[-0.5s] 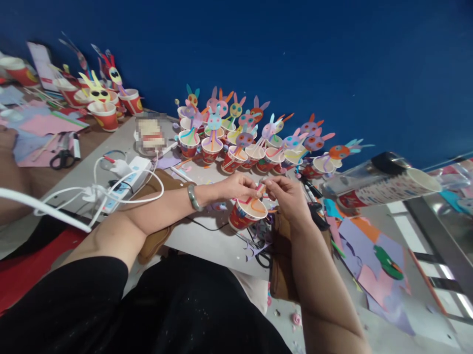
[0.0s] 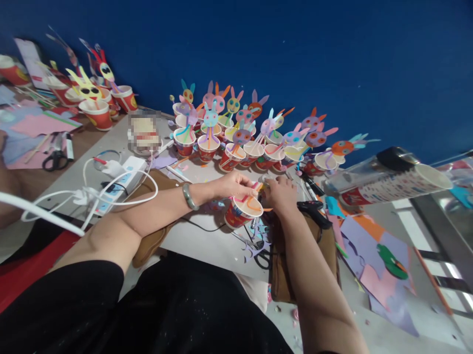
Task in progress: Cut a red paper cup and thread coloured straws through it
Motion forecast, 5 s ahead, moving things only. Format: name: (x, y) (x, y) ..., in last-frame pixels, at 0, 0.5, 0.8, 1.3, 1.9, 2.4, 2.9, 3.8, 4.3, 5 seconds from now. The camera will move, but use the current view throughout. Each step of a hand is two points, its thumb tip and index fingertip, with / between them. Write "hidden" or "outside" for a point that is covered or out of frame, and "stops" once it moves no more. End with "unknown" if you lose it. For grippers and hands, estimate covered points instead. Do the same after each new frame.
clear tape roll: hidden (283, 173) (285, 176) (268, 180) (271, 186) (271, 190) (271, 192) (279, 186) (284, 184) (267, 185)
left hand: (262, 196)/(251, 197) (262, 196)/(258, 194) (264, 201)/(260, 198) (258, 199)/(261, 204) (258, 200)/(261, 202) (264, 207)/(259, 206) (263, 208)/(257, 205) (262, 202)/(256, 201) (262, 195)/(256, 195) (260, 198)/(260, 199)
right hand: (267, 187)/(266, 181) (286, 178)/(280, 174) (291, 180)/(277, 175) (269, 186)/(269, 186) (275, 183)/(276, 187) (284, 182)/(282, 186) (289, 178)/(289, 183) (277, 178)/(283, 171) (287, 176)/(295, 166) (274, 179)/(267, 176)

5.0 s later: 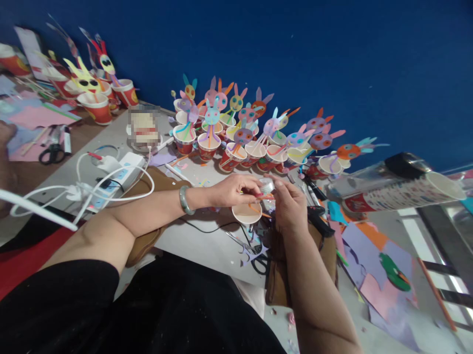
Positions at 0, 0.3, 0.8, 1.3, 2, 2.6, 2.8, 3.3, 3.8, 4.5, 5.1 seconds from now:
red paper cup with straws: (246, 212) (246, 213) (247, 211) (243, 211) (246, 216) (246, 213) (246, 215) (247, 213) (248, 211) (253, 223) (244, 224)
clear tape roll: (267, 187) (267, 188) (290, 194) (265, 205) hidden hidden hidden hidden hidden hidden hidden
left hand: (259, 201)/(259, 202) (261, 202)/(258, 204) (261, 197)/(256, 198) (260, 198)/(247, 199) (262, 202)/(252, 204) (256, 197)/(251, 200) (256, 198)/(250, 199) (257, 200)/(253, 197) (263, 192)/(251, 198) (257, 203)/(259, 204) (265, 200)/(253, 208)
right hand: (275, 181)/(268, 177) (278, 180)/(273, 182) (306, 176)/(303, 182) (262, 197)/(259, 201) (259, 197)/(265, 200) (260, 201)/(257, 202) (260, 200)/(257, 204) (257, 197)/(260, 201) (270, 196)/(272, 198) (261, 199)/(264, 204) (254, 204)/(261, 209)

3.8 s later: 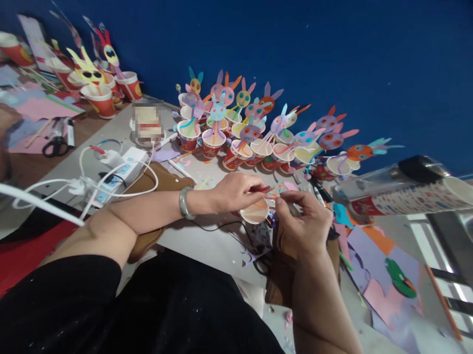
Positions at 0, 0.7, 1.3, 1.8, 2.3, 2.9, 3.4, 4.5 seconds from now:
red paper cup with straws: (253, 211) (257, 223) (248, 224) (250, 225) (256, 222) (255, 223) (251, 216) (252, 225)
left hand: (269, 193)/(256, 198) (262, 203)/(264, 204) (271, 201)/(258, 208) (274, 203)/(258, 210) (272, 201)/(259, 206) (275, 207)/(259, 202) (269, 203)/(252, 199) (272, 212)/(262, 208)
right hand: (276, 196)/(278, 199) (267, 200)/(269, 205) (260, 205)/(266, 209) (263, 207)/(269, 207) (273, 208)/(275, 199) (273, 201)/(269, 204) (277, 201)/(273, 205) unknown

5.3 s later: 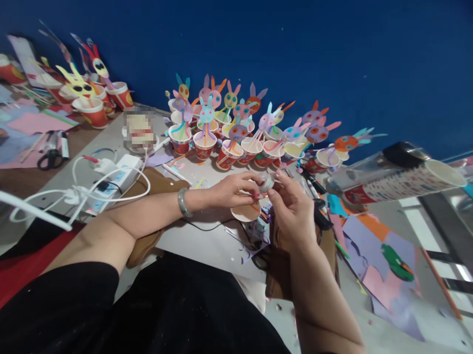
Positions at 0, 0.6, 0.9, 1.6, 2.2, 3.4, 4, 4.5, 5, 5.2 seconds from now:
red paper cup with straws: (245, 210) (248, 201) (250, 201) (250, 203) (250, 210) stops
clear tape roll: (266, 183) (265, 171) (266, 168) (267, 171) (270, 181) (271, 186) (269, 189) stops
left hand: (257, 200)/(257, 201) (258, 190)/(254, 187) (258, 189)/(253, 185) (258, 191)/(254, 188) (259, 201)/(257, 197) (258, 203)/(258, 201) (254, 202)/(258, 203) (254, 203)/(256, 205) stops
right hand: (268, 189)/(271, 171) (264, 210)/(263, 202) (263, 209)/(257, 202) (303, 176)/(288, 191) (291, 179)/(282, 197) (282, 180)/(277, 179) (280, 184)/(280, 187) (277, 185)/(279, 189) (276, 185)/(277, 183) (277, 187)/(280, 189)

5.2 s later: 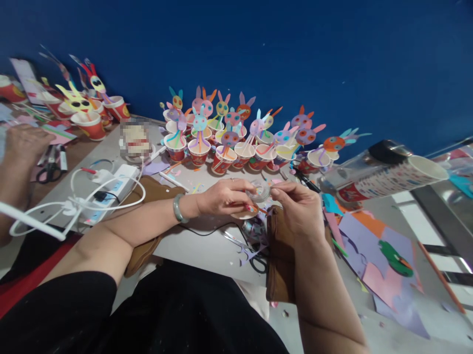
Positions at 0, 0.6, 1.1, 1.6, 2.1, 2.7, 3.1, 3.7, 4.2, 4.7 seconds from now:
red paper cup with straws: (245, 211) (247, 213) (247, 213) (246, 211) (245, 211) (248, 216) (245, 220) (240, 230) (237, 221) (227, 227)
clear tape roll: (260, 191) (262, 192) (264, 189) (262, 188) (262, 187) (262, 189) (261, 194) (264, 207) (271, 211) (251, 209)
left hand: (249, 209)/(251, 208) (248, 209)/(252, 208) (251, 205)/(253, 206) (248, 205)/(251, 205) (249, 203)/(251, 203) (256, 204)/(252, 201) (256, 210)/(250, 206) (256, 223)/(252, 222) (257, 204)/(244, 202) (245, 214)/(238, 212)
right hand: (268, 188)/(272, 191) (274, 187)/(272, 193) (278, 191)/(275, 193) (268, 189)/(274, 180) (272, 188)/(271, 191) (277, 192)/(273, 189) (285, 184)/(279, 187) (296, 186)/(291, 191) (286, 180)/(288, 186) (250, 201)/(250, 203)

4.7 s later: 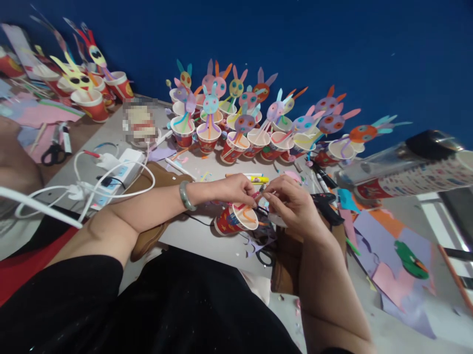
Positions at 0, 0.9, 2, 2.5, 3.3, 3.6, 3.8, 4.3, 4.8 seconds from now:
red paper cup with straws: (236, 219) (236, 224) (241, 212) (244, 209) (244, 210) (246, 211) (246, 211) (238, 212) (236, 217)
left hand: (256, 207)/(248, 205) (256, 209)/(248, 207) (263, 198)/(246, 193) (269, 197)/(253, 190) (270, 199)/(255, 193) (273, 201)/(258, 194) (271, 200)/(257, 195) (262, 198)/(249, 194) (262, 206)/(250, 200)
right hand: (263, 194)/(264, 196) (257, 200)/(257, 197) (255, 194)/(264, 184) (257, 187)/(270, 184) (257, 188)/(263, 177) (256, 191)/(262, 187) (256, 191)/(261, 189) (251, 194)/(254, 193) (250, 200)/(249, 198)

